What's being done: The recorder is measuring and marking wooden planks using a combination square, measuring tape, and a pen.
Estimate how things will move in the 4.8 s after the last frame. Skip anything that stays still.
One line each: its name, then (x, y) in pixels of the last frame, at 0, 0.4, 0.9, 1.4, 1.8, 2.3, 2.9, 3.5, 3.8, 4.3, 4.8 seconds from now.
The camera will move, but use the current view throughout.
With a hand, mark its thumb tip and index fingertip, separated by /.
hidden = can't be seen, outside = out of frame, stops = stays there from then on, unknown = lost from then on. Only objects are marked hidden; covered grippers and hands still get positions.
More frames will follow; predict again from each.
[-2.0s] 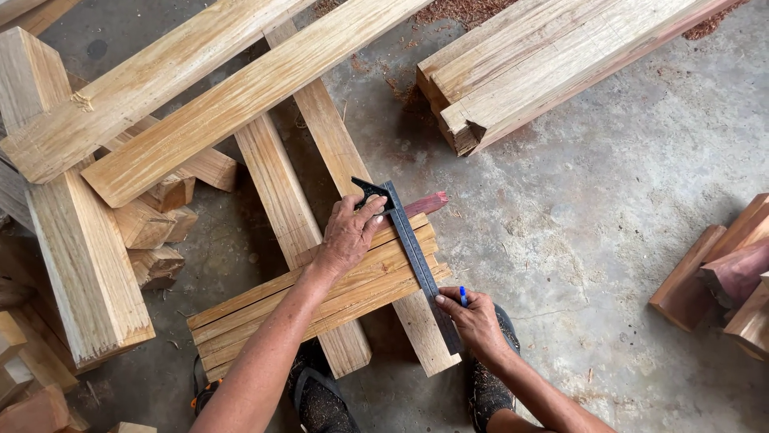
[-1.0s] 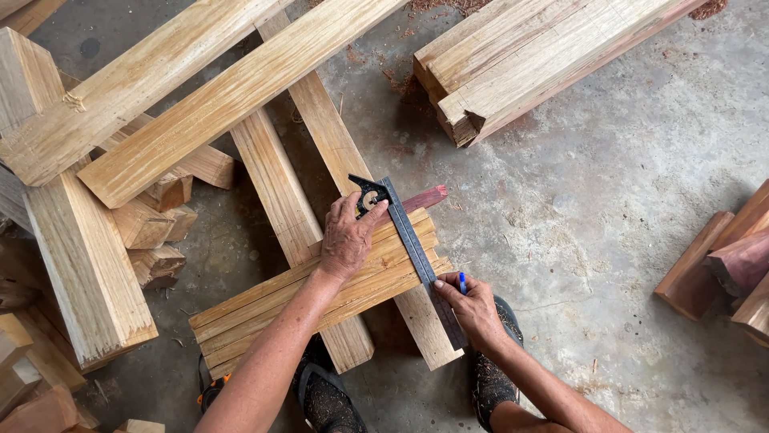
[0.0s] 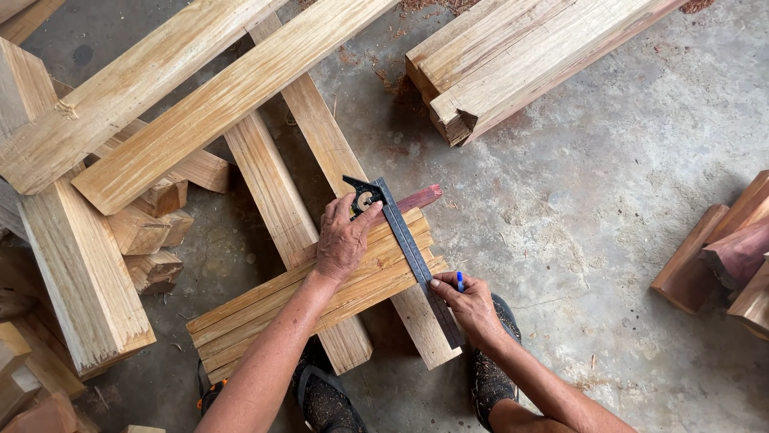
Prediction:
blue pen: (460, 283) (460, 281) (484, 248) (434, 234) (434, 244) (456, 276) (497, 270) (467, 292) (474, 293) stops
left hand: (367, 220)/(380, 203) (400, 242)/(379, 204) (403, 247)/(380, 204) (404, 246)/(381, 203) (404, 248)/(380, 203) (406, 249)/(381, 203) (406, 247)/(383, 203) (405, 243)/(381, 198) (406, 235)/(386, 197) (412, 234)/(390, 194) (413, 234)/(390, 194)
right hand: (434, 282)/(429, 282) (433, 281)/(429, 282) (492, 232)/(469, 239) (423, 237)/(419, 225) (426, 249)/(418, 238) (448, 282)/(440, 273) (479, 268)/(471, 272) (440, 298)/(441, 294) (446, 298)/(445, 295) stops

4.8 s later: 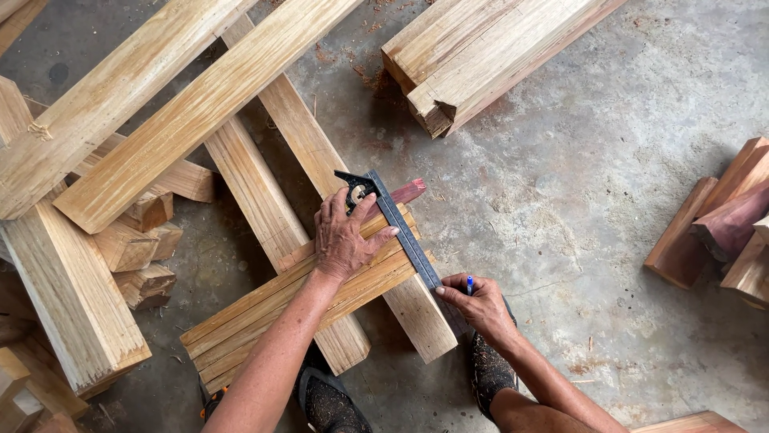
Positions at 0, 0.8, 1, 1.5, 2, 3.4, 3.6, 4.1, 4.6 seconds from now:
blue pen: (470, 286) (470, 236) (434, 229) (428, 229) (449, 259) (456, 279) (465, 291) (465, 288) (473, 297)
right hand: (440, 290)/(438, 288) (466, 226)/(453, 228) (422, 231)/(416, 223) (419, 234)/(411, 224) (439, 262)/(432, 254) (447, 284)/(439, 273) (457, 295)/(449, 285) (456, 294)/(450, 283) (460, 298)/(455, 290)

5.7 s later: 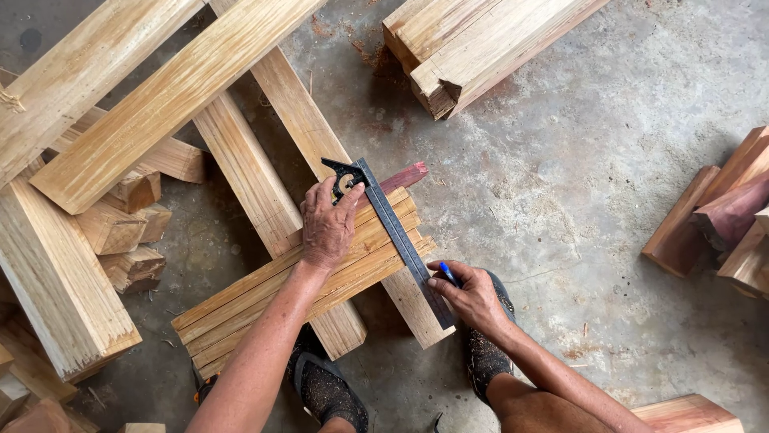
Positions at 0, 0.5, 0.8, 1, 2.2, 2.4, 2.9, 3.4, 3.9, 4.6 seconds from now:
black combination square: (389, 224) (391, 224) (391, 223) (391, 223) (410, 214) (394, 225) stops
blue pen: (448, 274) (445, 272) (444, 273) (443, 273) (462, 264) (447, 272) (442, 277) (472, 271) (447, 277) (449, 273)
left hand: (356, 203)/(363, 186) (357, 202)/(364, 185) (356, 203)/(365, 185) (356, 203)/(365, 185) (371, 192)/(380, 176) (356, 204)/(366, 186) (393, 237)/(362, 192) stops
right hand: (432, 282)/(430, 267) (430, 280)/(424, 262) (430, 280)/(424, 262) (429, 279)/(423, 261) (445, 272)/(440, 252) (434, 280)/(428, 260) (427, 284)/(421, 264) (451, 270)/(445, 260) (442, 283)/(435, 273) (443, 280)/(434, 270)

